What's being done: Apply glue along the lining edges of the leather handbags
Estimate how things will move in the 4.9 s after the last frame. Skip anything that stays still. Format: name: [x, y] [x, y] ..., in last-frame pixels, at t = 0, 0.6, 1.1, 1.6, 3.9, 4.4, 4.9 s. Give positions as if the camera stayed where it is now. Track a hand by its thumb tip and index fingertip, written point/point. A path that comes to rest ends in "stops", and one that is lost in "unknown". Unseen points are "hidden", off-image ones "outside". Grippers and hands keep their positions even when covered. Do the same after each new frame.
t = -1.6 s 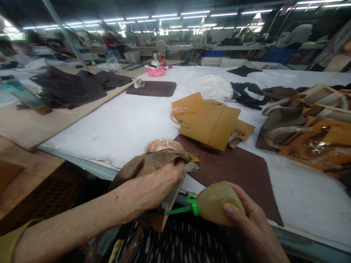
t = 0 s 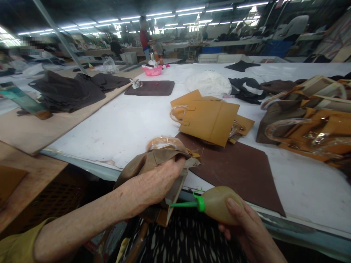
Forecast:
glue bottle with green nozzle: [220, 205] [223, 216] [229, 222] [223, 201] [316, 96] [234, 92] [256, 102]
tan and olive leather handbag: [156, 178] [156, 177] [155, 177] [155, 178] hidden hidden [183, 156]
right hand: [226, 196]/[215, 195] [230, 207]/[218, 201] [233, 215]/[228, 200] [226, 205]/[232, 186] outside/[300, 96] [256, 79]/[228, 93] [283, 91]/[251, 100]

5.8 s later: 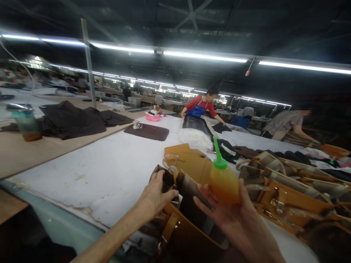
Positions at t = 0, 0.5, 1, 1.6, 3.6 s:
glue bottle with green nozzle: [224, 183] [228, 187] [228, 187] [238, 186] [216, 217]
tan and olive leather handbag: [184, 219] [179, 212] [181, 209] [189, 213] hidden
left hand: [173, 192]/[166, 172] [181, 201]/[174, 176] [178, 187]/[177, 185] [181, 189]/[183, 185] unknown
right hand: [238, 178]/[218, 179] [246, 183]/[221, 184] [243, 184]/[221, 183] [252, 182]/[233, 184] [218, 222]/[224, 199]

